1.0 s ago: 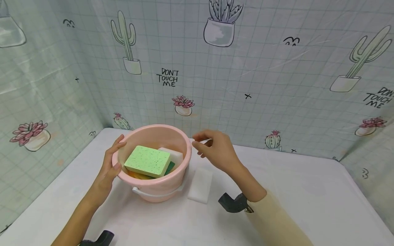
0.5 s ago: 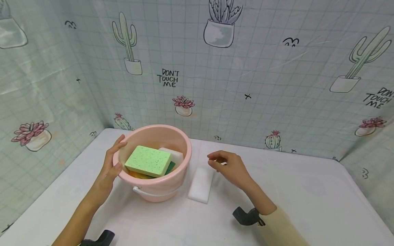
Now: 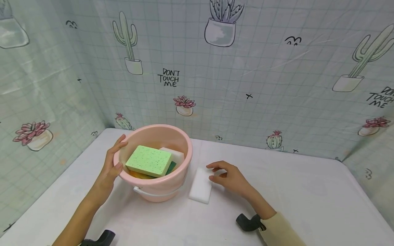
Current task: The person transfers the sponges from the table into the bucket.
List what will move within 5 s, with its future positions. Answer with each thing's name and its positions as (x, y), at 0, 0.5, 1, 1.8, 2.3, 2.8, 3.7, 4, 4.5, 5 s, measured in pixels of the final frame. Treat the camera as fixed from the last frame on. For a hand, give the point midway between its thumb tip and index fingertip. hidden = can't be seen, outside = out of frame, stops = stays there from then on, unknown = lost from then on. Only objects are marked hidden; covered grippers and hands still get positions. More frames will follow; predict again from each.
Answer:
white rectangular sponge: (202, 185) (204, 184) (202, 187) (207, 184) (214, 168) (214, 150) (186, 140) (176, 135) (161, 137) (157, 136)
right hand: (207, 173) (210, 177) (211, 181) (217, 181) (227, 170) (228, 158) (201, 147) (190, 142) (175, 140) (171, 139)

